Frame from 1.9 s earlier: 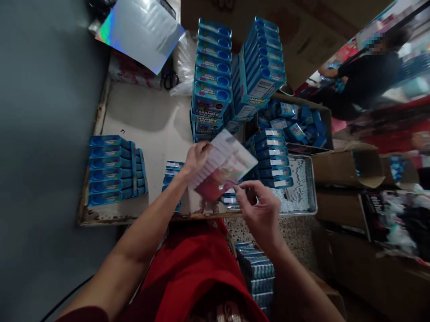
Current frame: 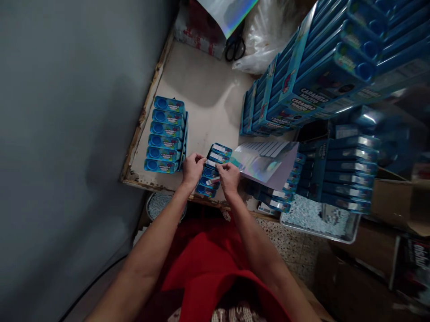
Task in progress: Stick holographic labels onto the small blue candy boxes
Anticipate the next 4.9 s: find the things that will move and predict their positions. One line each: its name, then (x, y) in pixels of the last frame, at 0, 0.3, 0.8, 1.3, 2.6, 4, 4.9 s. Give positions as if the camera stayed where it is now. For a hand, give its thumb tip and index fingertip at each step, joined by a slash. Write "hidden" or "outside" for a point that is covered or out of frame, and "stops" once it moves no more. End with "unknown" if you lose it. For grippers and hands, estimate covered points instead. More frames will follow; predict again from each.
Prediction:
holographic label sheet: (265, 163) (265, 163) (265, 163) (265, 163) (260, 159) (267, 170) (254, 166)
holographic label strip: (214, 180) (214, 179) (219, 181) (210, 178) (210, 172) stops
holographic label strip: hidden hidden hidden hidden hidden (350, 200) (237, 199)
left hand: (205, 159)/(204, 161) (206, 160)/(204, 161) (203, 163)/(198, 161) (208, 177)/(204, 180) (212, 156)/(212, 152) (297, 145)/(296, 142) (230, 194)/(225, 193)
right hand: (218, 164)/(218, 169) (218, 163)/(220, 169) (224, 163)/(231, 168) (215, 172)/(224, 171) (282, 153)/(304, 146) (357, 211)/(360, 213) (245, 203)/(246, 206)

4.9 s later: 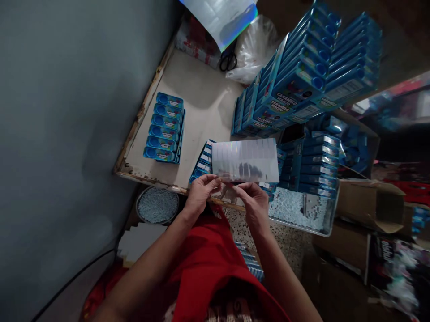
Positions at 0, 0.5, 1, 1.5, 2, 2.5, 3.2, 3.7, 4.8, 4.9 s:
holographic label sheet: (245, 161) (245, 161) (245, 161) (245, 161) (239, 156) (248, 149) (253, 163) (253, 163) (249, 181) (251, 180)
holographic label strip: (227, 184) (198, 175) (199, 174) (198, 175) hidden hidden hidden hidden hidden hidden
left hand: (222, 180)/(217, 181) (195, 172)/(191, 174) (195, 170)/(191, 172) (196, 170)/(191, 171) (203, 160)/(201, 159) (215, 153)/(211, 151) (233, 162)/(221, 161) (230, 160)/(219, 156) (237, 155)/(231, 152) (242, 152)/(238, 153)
right hand: (234, 186)/(235, 191) (205, 176)/(206, 180) (205, 173)/(205, 177) (205, 174)/(212, 174) (268, 143)/(279, 139) (276, 136)/(274, 137) (280, 172)/(290, 163) (284, 171)/(288, 161) (281, 171)/(281, 170) (272, 171)/(270, 164)

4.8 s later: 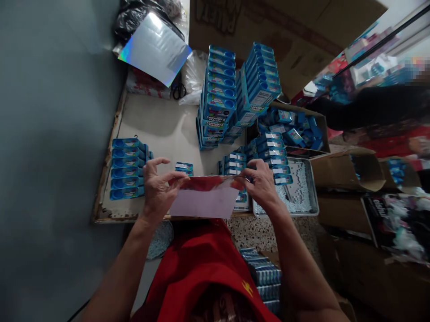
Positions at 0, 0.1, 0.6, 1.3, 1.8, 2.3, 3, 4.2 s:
holographic label sheet: (205, 195) (203, 195) (189, 198) (236, 189) (238, 192) (232, 196) (234, 194) (234, 194)
left hand: (188, 176)/(184, 175) (188, 174)/(187, 175) (188, 173)/(186, 176) (201, 166)/(200, 169) (205, 171)/(208, 174) (199, 174)/(201, 176) (172, 179)/(179, 181) (170, 203)/(169, 205)
right hand: (234, 176)/(234, 176) (224, 179)/(222, 174) (209, 178)/(211, 182) (255, 159)/(262, 161) (207, 175)/(203, 169) (205, 185)/(203, 187) (177, 204)/(183, 206) (179, 204)/(181, 208)

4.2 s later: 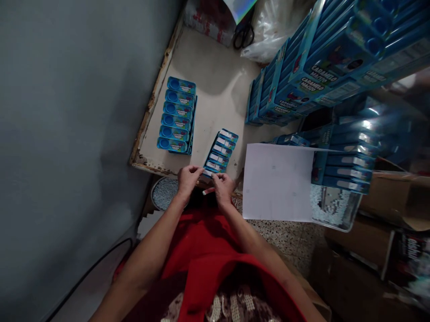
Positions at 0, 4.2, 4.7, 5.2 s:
pack of blue candy boxes: (177, 115) hidden (211, 154) (211, 154)
holographic label strip: (208, 191) hidden (241, 129) (211, 122)
right hand: (214, 173)/(214, 178) (227, 150)/(227, 153) (265, 107)/(247, 114) (218, 122)/(224, 120)

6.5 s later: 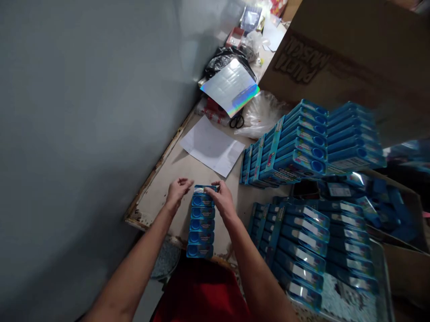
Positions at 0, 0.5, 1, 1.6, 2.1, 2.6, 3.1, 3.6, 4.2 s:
holographic label sheet: (212, 146) (212, 146) (186, 157) (181, 169) (159, 173) (161, 192) (154, 189) (150, 192) (149, 199)
left hand: (195, 179)/(187, 179) (187, 140)/(186, 140) (155, 173)/(157, 159) (160, 159)/(159, 153) (138, 162)/(141, 157) (137, 166)/(146, 163) (138, 171)/(148, 170) (135, 174)/(142, 174) (134, 177)/(142, 177)
right hand: (207, 188)/(212, 186) (226, 174)/(227, 175) unknown

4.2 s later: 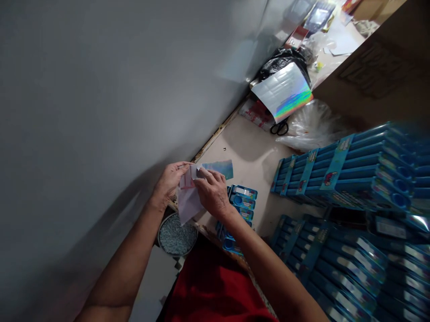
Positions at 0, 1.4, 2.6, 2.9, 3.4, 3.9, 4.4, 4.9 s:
holographic label sheet: (197, 187) (204, 173) stops
holographic label strip: hidden (242, 213) (240, 200) stops
holographic label strip: hidden (253, 247) (252, 221) (259, 224) (241, 222) (237, 211) (238, 210) (241, 211)
left hand: (194, 165)/(195, 166) (235, 206)/(232, 207) (232, 194)/(222, 192) (241, 216)/(236, 209) (237, 218)/(230, 220) (234, 206)/(228, 207) (225, 189)/(219, 188) (201, 164)/(201, 161)
right hand: (199, 184)/(195, 183) (252, 218)/(250, 221) (250, 198)/(261, 202) (263, 194)/(271, 204) (251, 218)/(259, 216) (246, 211)/(253, 213) (244, 209)/(256, 210) (262, 196)/(264, 193)

